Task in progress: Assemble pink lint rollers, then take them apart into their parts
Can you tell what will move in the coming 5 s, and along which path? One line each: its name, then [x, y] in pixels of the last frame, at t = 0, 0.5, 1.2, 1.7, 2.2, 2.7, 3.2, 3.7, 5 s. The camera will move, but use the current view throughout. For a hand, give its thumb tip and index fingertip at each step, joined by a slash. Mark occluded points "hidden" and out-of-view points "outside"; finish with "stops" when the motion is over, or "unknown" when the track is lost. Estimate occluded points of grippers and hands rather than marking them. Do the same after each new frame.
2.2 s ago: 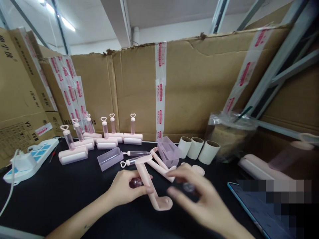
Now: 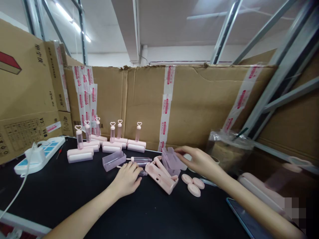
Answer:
translucent purple roller cover: [136, 148] [135, 147] [144, 156] [165, 203] [192, 178] [143, 147] [146, 150] [148, 148] [148, 148]
pink roller frame: [137, 143] [137, 142] [145, 166] [152, 199] [141, 188] [145, 204] [146, 192] [150, 170] [140, 234]
clear purple handle with heart loop: [138, 133] [139, 132] [143, 202] [142, 191] [129, 176] [131, 192] [125, 191] [145, 200] hidden
white lint paper roll: hidden hidden [145, 157] [165, 201] [152, 186] [157, 204] [158, 189] [152, 160] [131, 220]
left hand: [139, 176]/[142, 170] [142, 175]/[142, 162] [147, 168]/[155, 173] [152, 201]/[151, 194] [142, 184]/[140, 186] [146, 198]/[141, 200] [148, 186]/[145, 188] [151, 180]/[154, 174] [156, 227]/[150, 219]
right hand: [176, 154]/[174, 153] [135, 134]/[136, 131] [156, 196]/[142, 191] [166, 191]/[162, 171] [196, 162]/[186, 152] [149, 144]/[148, 141] [147, 143]/[147, 142] [170, 171]/[169, 160] [158, 220]/[156, 206]

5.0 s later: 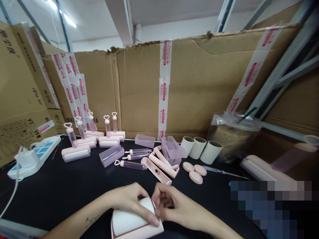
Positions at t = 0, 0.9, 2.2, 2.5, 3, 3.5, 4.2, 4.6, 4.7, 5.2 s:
pink roller frame: [140, 232] hidden [148, 198] [143, 201] [146, 204] stops
white lint paper roll: [131, 218] [141, 212] [134, 168] [139, 173] [144, 177] [145, 181] [149, 183] [131, 168] [128, 165] [138, 157]
round pink end cap: hidden hidden [134, 153] [141, 160] [154, 180] [157, 183] [160, 185] [201, 170] [215, 176] [209, 181]
left hand: [156, 225]/[151, 214] [157, 226]/[160, 215] [138, 166]/[131, 150] [143, 175]/[137, 158] [145, 183]/[154, 174] [148, 188]/[158, 178] [150, 190]/[159, 178] [136, 166]/[131, 146] [130, 158]/[126, 145] [128, 153]/[125, 144]
right hand: [159, 217]/[156, 202] [159, 220]/[158, 204] [163, 182]/[160, 183] [160, 184]/[158, 185] [158, 185]/[154, 171] [160, 187]/[156, 180] [165, 190]/[157, 179] [195, 170]/[202, 171] [211, 173]/[221, 177] [201, 172]/[202, 174]

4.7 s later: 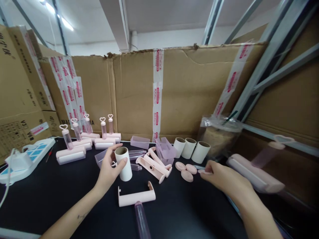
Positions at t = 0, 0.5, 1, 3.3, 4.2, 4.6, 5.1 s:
pink roller frame: [137, 197] [137, 197] [137, 197] [140, 198] [138, 187] [137, 187] [139, 185]
clear purple handle with heart loop: [142, 220] [142, 220] [142, 220] [142, 223] [125, 214] [118, 211] [123, 191]
white lint paper roll: [124, 164] [133, 156] [145, 171] [211, 148] [216, 156] stops
round pink end cap: [203, 173] [198, 177] [201, 179] stops
round pink end cap: hidden [149, 157] [162, 173] [198, 175] stops
left hand: [126, 157]/[121, 145] [123, 152]/[121, 144] [136, 168]/[139, 162] [144, 206]/[146, 181] [135, 186]/[142, 180] [133, 197]/[127, 193] [135, 192]/[140, 185]
right hand: [200, 170]/[209, 174] [191, 170]/[192, 171] [161, 175]/[157, 165] [214, 147]/[218, 139] [212, 164]/[210, 160] [210, 166]/[211, 166] [197, 156]/[195, 156]

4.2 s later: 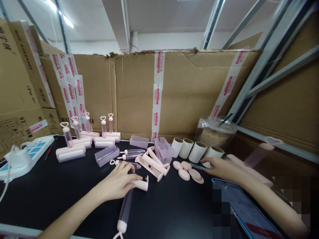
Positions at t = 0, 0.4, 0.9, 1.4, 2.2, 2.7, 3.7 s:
clear-handled screwdriver: [199, 167] [202, 164] [199, 159] [175, 174] [167, 175] [169, 173] [158, 150]
pink roller frame: [138, 184] [137, 184] [140, 182] [148, 193] [146, 199] [142, 191] [153, 153]
clear purple handle with heart loop: [125, 210] [118, 208] [123, 188] [130, 190] [131, 193] [128, 187] [134, 171]
left hand: [134, 184]/[141, 178] [132, 195]/[127, 191] [135, 189]/[139, 182] [144, 200]/[144, 191] [144, 201]/[143, 195] [143, 193]/[144, 188] [132, 174]/[137, 171]
right hand: [207, 163]/[205, 160] [205, 165]/[206, 165] [194, 155]/[193, 155] [173, 173]/[171, 173] [169, 172]/[167, 174] [175, 169]/[173, 170] [160, 156]/[158, 154]

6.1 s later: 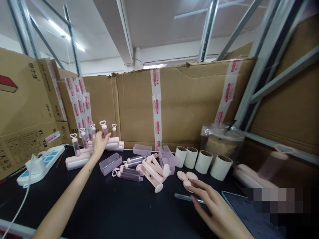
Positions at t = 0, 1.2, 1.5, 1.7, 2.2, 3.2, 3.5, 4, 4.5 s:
translucent purple roller cover: [106, 147] [139, 183] [140, 185] [139, 187] [116, 152] [110, 155] stops
pink roller frame: [106, 141] [150, 180] [152, 182] [159, 181] [175, 159] [161, 167] [138, 173] [140, 184] [137, 187]
clear purple handle with heart loop: [105, 130] [174, 172] [175, 172] [184, 168] [205, 158] [194, 173] [141, 206] [136, 208] [137, 212]
white lint paper roll: hidden [142, 183] [144, 186] [152, 185] [165, 156] [154, 165] [145, 169] [140, 174] [139, 178]
left hand: [110, 134]/[107, 134] [139, 170]/[139, 161] [140, 170]/[144, 163] [139, 171]/[144, 167] [113, 157]/[108, 149] [114, 157]/[116, 161] [133, 168]/[143, 169] [132, 178]/[141, 174] [128, 176]/[135, 173]
right hand: [194, 198]/[185, 187] [157, 179]/[154, 170] [159, 178]/[156, 174] [169, 173]/[168, 169] [188, 156]/[185, 150] [173, 169]/[171, 162] [149, 192]/[138, 187] [155, 174]/[154, 169] [155, 181]/[156, 177]

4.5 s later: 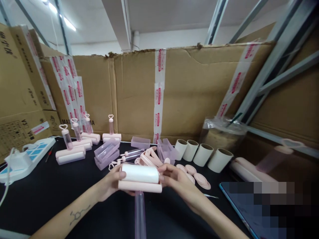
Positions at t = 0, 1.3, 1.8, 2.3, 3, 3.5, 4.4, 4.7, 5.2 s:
pink roller frame: [140, 187] [139, 210] [139, 207] [131, 204] [136, 196] stops
clear purple handle with heart loop: [140, 215] [142, 227] [145, 226] [134, 226] [115, 218] stops
white lint paper roll: [140, 174] [140, 194] [140, 188] [129, 169] [130, 168] [138, 178] [136, 177] [126, 169] [132, 166]
round pink end cap: hidden hidden [153, 182] [136, 157] [142, 165] [151, 178] [160, 178] [187, 175] hidden
left hand: [129, 173]/[136, 168] [145, 198]/[149, 188] [145, 188]/[149, 181] [133, 167]/[133, 157] [130, 174]/[133, 159] [135, 185]/[143, 172] [134, 184]/[141, 168] [127, 172]/[124, 152] [125, 162]/[125, 155]
right hand: [159, 177]/[159, 173] [157, 198]/[156, 189] [159, 190]/[157, 184] [152, 189]/[151, 184] [151, 183]/[150, 180] [152, 185]/[149, 170] [168, 185]/[160, 172] [182, 176]/[185, 177] [163, 173]/[160, 168]

